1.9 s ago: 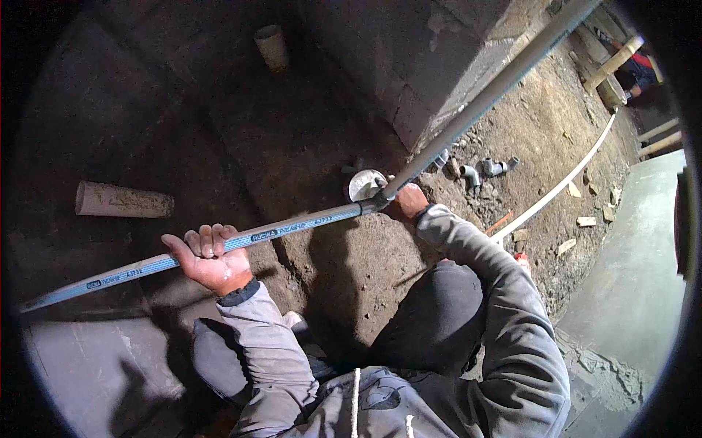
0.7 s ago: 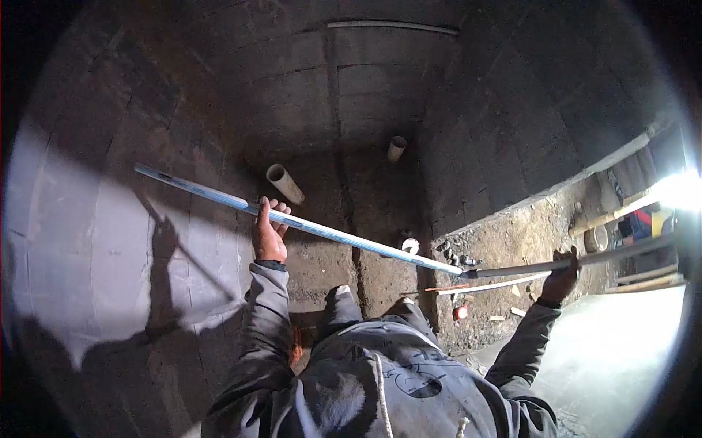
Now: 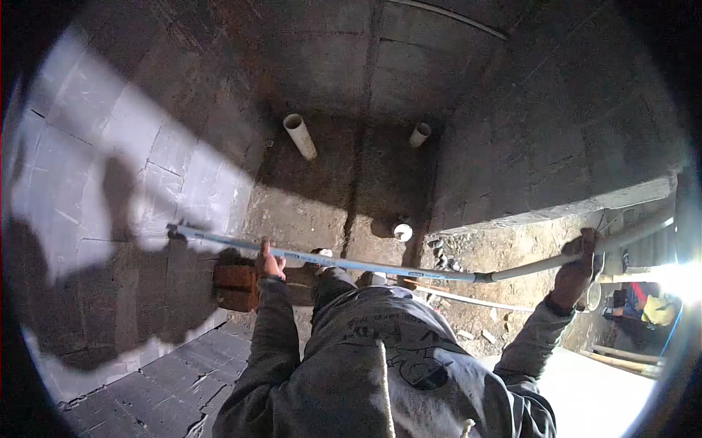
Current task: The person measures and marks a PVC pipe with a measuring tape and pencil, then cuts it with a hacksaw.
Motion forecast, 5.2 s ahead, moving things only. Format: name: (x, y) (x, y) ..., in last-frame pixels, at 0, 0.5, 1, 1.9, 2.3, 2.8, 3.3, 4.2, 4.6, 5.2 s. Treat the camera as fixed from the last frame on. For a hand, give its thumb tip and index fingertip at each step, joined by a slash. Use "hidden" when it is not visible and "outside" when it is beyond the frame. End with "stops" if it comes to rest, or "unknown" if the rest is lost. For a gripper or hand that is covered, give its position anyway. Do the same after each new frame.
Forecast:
grey PVC pipes joined by an elbow: (483, 278) (463, 209) (372, 166) (361, 117) (360, 121) (366, 112) stops
left hand: (265, 240)/(271, 243) (264, 274)/(274, 273) (251, 285)/(257, 284) (321, 268)/(327, 272) (319, 265)/(323, 261) (315, 252)/(321, 254) (324, 209)/(327, 215) (326, 194)/(330, 202) (329, 198)/(332, 205) (325, 184)/(329, 191)
right hand: (588, 238)/(584, 232) (538, 126)/(535, 120) (435, 4)/(451, 6) outside outside (370, 36)/(378, 33) (370, 43)/(376, 44) (376, 50)/(382, 48) (369, 45)/(373, 43) (373, 45)/(379, 44)

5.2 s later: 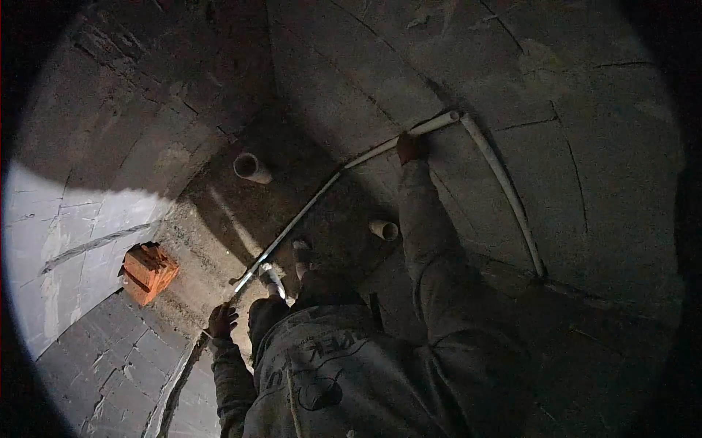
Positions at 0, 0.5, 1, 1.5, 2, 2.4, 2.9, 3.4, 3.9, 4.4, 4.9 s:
left hand: (223, 304)/(227, 304) (224, 306)/(227, 306) (225, 304)/(228, 305) (224, 315)/(229, 315) (191, 307)/(193, 305) (128, 304)/(131, 301) (145, 312)/(150, 311) (166, 341)/(168, 339) (204, 380)/(204, 376) (186, 364)/(186, 360) (171, 360)/(169, 354)
right hand: (400, 139)/(409, 140) (402, 133)/(415, 134) (385, 142)/(402, 147) (310, 267)/(321, 255) (274, 306)/(289, 292) (215, 345)/(225, 334) (208, 368)/(213, 361) (224, 383)/(225, 377) (241, 390)/(242, 388) (225, 384)/(229, 383) (193, 380)/(200, 381)

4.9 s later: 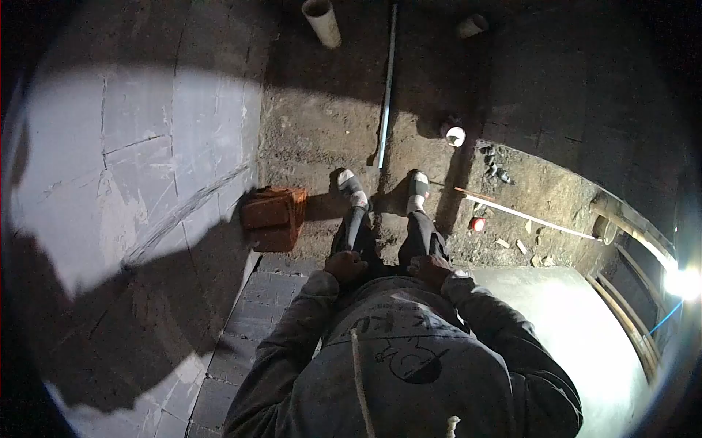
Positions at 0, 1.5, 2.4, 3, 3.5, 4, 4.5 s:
can of PVC glue: (453, 135) (453, 135) (453, 135) (453, 141) (454, 150) stops
left hand: (366, 267)/(358, 264) (405, 142)/(402, 141) (423, 136)/(420, 135) (411, 136)/(408, 136) (385, 132)/(380, 132) (390, 143)/(389, 142) (406, 134)/(404, 134)
right hand: (409, 271)/(415, 270) (468, 134)/(469, 134) (477, 145)/(483, 141) (457, 147)/(465, 135) (451, 130)/(459, 126) (445, 130)/(447, 125) (474, 199)/(475, 197)

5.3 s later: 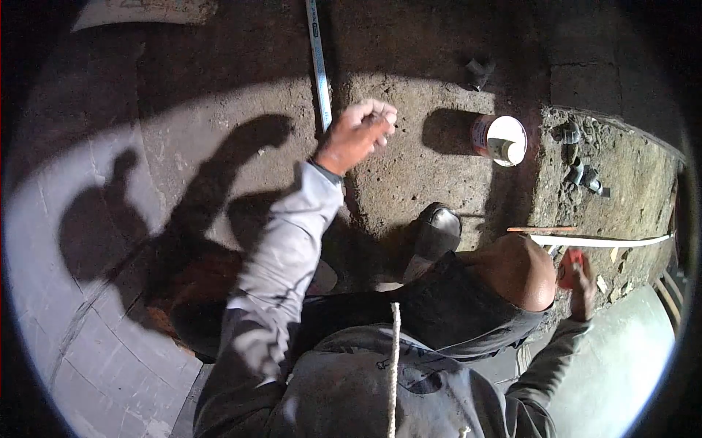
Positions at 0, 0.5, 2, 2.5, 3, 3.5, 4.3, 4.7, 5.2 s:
red tape measure: (570, 268) (231, 147) (386, 199) (390, 200) (394, 199) (366, 208) (382, 201) (400, 199) (384, 200)
left hand: (394, 118)/(394, 114) (223, 145)/(238, 133) (205, 214)/(200, 208) (197, 210)/(201, 206) (207, 212)/(201, 209) (199, 209)/(202, 207) (208, 215)/(199, 208) (204, 214)/(204, 208) (197, 211)/(199, 208)
right hand: (576, 266)/(577, 247) (257, 187)/(257, 126) (390, 212)/(388, 193) (389, 215)/(390, 194) (386, 214)/(391, 198) (390, 218)/(388, 201) (384, 214)/(387, 199) stops

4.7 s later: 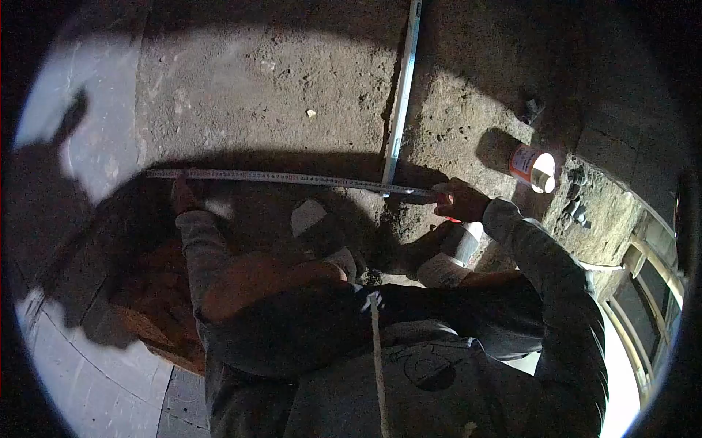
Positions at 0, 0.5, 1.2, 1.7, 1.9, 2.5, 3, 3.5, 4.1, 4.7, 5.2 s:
left hand: (182, 180)/(182, 172) (182, 175)/(184, 171) (185, 176)/(185, 171) (187, 174)/(183, 169) (190, 176)/(184, 169) (184, 174)/(184, 170) (180, 175)/(188, 170) (189, 181)/(187, 173) (195, 181)/(183, 171) (191, 173)/(190, 175) (196, 177)/(192, 176)

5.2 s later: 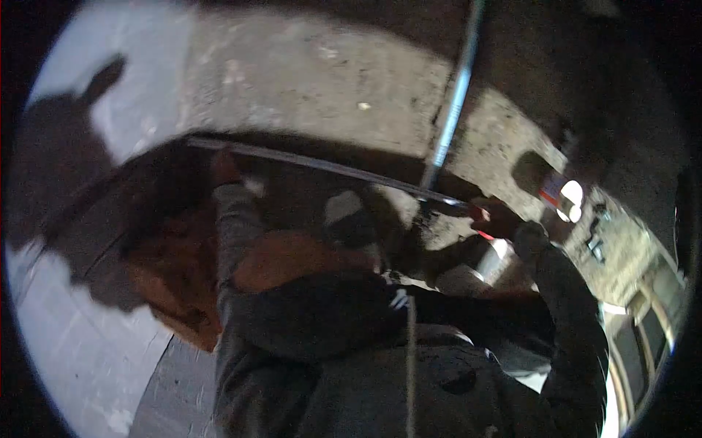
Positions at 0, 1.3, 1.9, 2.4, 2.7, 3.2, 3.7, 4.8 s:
red tape measure: (479, 215) (496, 216) (478, 173) (532, 273) (517, 312) (456, 323) (583, 345) (534, 288)
left hand: (232, 150)/(227, 149) (226, 136)/(229, 131) outside/(293, 7) (600, 68)/(569, 80) (577, 280)/(563, 258) (509, 323)/(495, 306) (576, 315)/(567, 308) (547, 287)/(540, 285)
right hand: (473, 228)/(473, 208) (493, 224)/(489, 203) (471, 175)/(462, 148) (505, 262)/(505, 225) (527, 315)/(537, 273) (561, 355)/(556, 341) (625, 354)/(619, 348) (582, 292)/(576, 294)

